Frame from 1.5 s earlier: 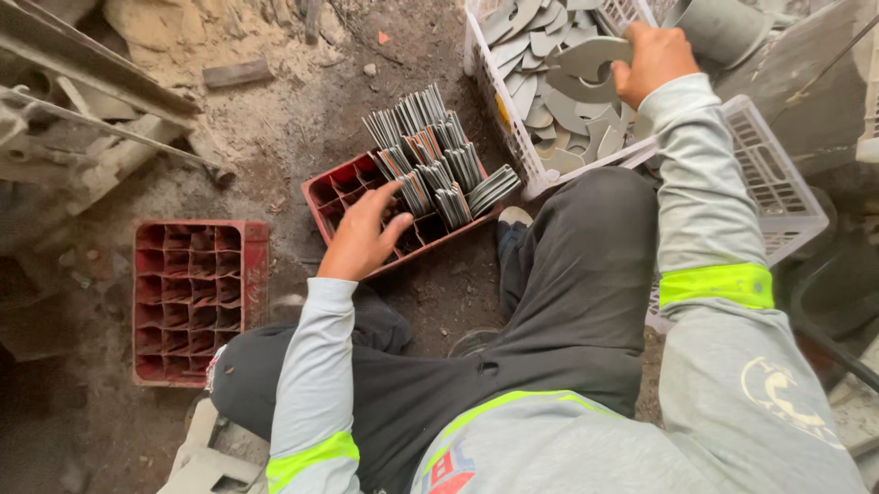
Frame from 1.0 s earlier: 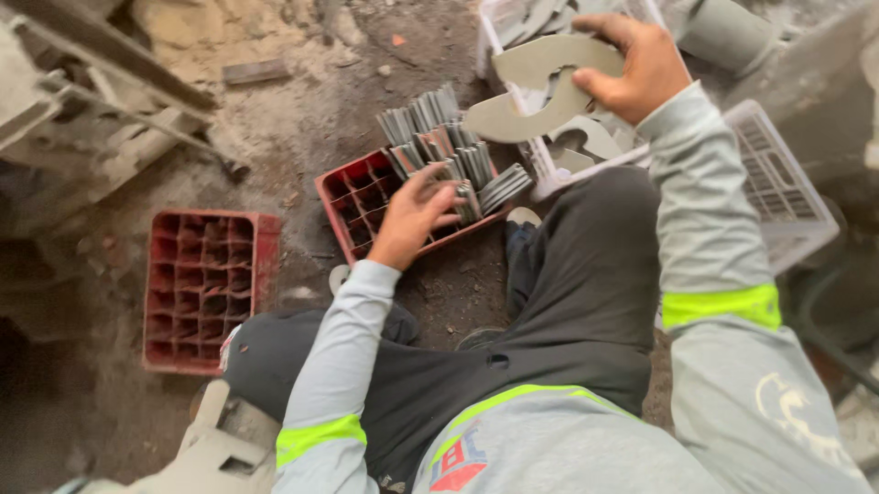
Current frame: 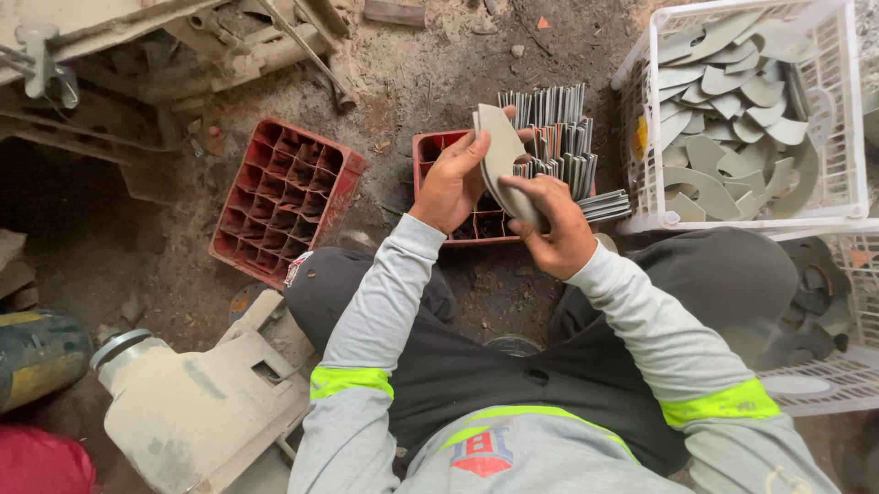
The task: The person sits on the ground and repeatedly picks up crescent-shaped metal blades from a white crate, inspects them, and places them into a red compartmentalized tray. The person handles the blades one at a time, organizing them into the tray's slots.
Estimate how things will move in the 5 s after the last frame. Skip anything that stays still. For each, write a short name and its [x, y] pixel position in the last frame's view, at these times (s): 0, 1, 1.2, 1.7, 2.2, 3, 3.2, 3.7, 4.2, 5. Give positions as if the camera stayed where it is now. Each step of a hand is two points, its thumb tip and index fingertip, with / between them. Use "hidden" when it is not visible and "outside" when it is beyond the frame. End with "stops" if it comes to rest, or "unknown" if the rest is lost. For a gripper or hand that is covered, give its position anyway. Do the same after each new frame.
first stack of light gray crescent blades: [504, 162] [494, 163] [474, 178] [446, 173] [455, 178] [513, 213] [524, 210] [513, 176] [524, 146] [516, 208]
dark gray crescent blades: hidden hidden hidden hidden hidden [530, 180] [540, 172] [519, 175] [518, 150] [519, 208]
left hand: [476, 130]/[511, 110] [469, 132]/[477, 109] [446, 135]/[460, 115] [429, 132]/[436, 114] [436, 138]/[448, 133] [482, 145]/[494, 145] [495, 161]/[508, 155] [496, 154]/[507, 133] [497, 117]/[510, 85] [521, 193]/[521, 169]
right hand: [514, 226]/[506, 179] [511, 210]/[502, 163] [585, 207]/[620, 138] [673, 312]/[709, 307] [680, 325]/[714, 317] [546, 196]/[541, 188] [557, 197]/[550, 169] [534, 216]/[532, 174] [528, 208]/[528, 145] [557, 181]/[577, 132]

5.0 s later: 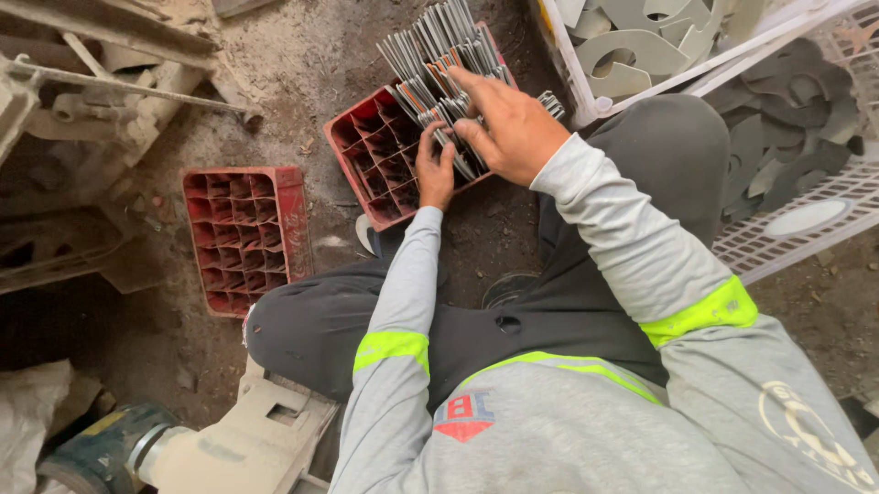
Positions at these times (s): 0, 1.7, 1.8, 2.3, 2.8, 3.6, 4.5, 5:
first stack of light gray crescent blades: [456, 152] [433, 132] [433, 132] [433, 132] hidden hidden hidden hidden
dark gray crescent blades: [459, 151] [436, 129] [436, 129] [436, 129] hidden hidden hidden hidden
second stack of light gray crescent blades: hidden hidden hidden [616, 11] [432, 46] [400, 78] [461, 72] [459, 78]
left hand: [456, 134]/[445, 109] [429, 129]/[414, 116] [402, 118]/[394, 104] [346, 142]/[334, 119] [443, 129]/[443, 99] [381, 117]/[386, 112] [464, 156]/[449, 111] [462, 155]/[456, 111]
right hand: [460, 125]/[454, 63] outside [626, 18]/outside [631, 3]/outside [450, 90]/[446, 76] [520, 60]/[484, 44] [478, 84]/[479, 51] [478, 70]/[461, 55]

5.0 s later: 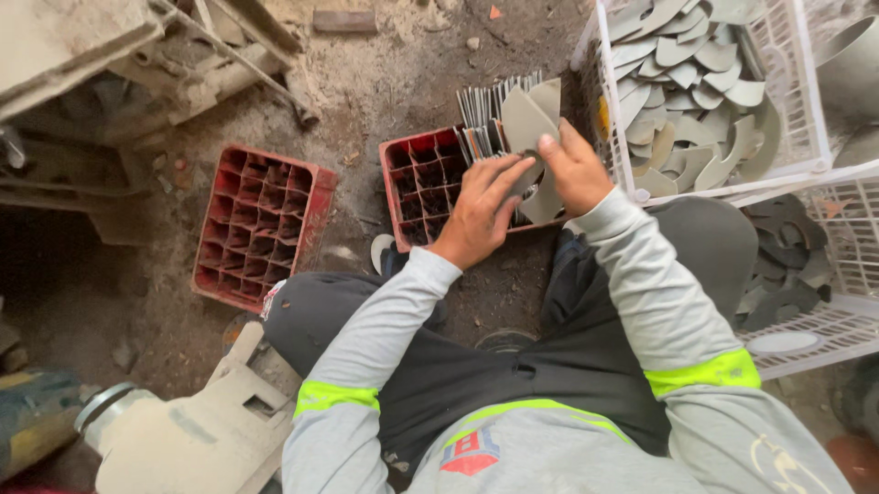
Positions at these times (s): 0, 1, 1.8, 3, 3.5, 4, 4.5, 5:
second stack of light gray crescent blades: [532, 137] [474, 159] [411, 171] [526, 231] [509, 203] [504, 210] [498, 198] [493, 194]
dark gray crescent blades: hidden hidden hidden [522, 186] [507, 182] [508, 207] [503, 197] [496, 193]
left hand: [514, 201]/[527, 161] [459, 152]/[466, 121] [384, 139]/[389, 111] [485, 168]/[492, 155] [490, 165]/[496, 142] [483, 157]/[496, 140] [488, 165]/[501, 145] [471, 156]/[486, 139]
right hand: [547, 136]/[533, 121] [492, 195]/[476, 155] [769, 227]/[783, 227] [538, 202]/[537, 195] [527, 211]/[508, 174] [512, 220]/[500, 177] [506, 236]/[500, 180] [509, 234]/[497, 184]

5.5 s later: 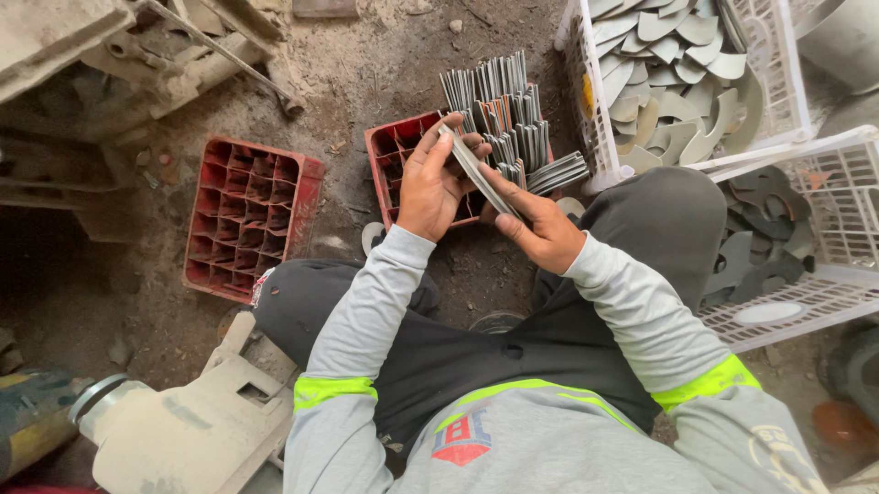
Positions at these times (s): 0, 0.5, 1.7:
left hand: [444, 139]/[459, 119] [461, 139]/[465, 107] [488, 188]/[484, 156]
right hand: [497, 218]/[484, 165] [503, 216]/[496, 157] [550, 165]/[530, 144]

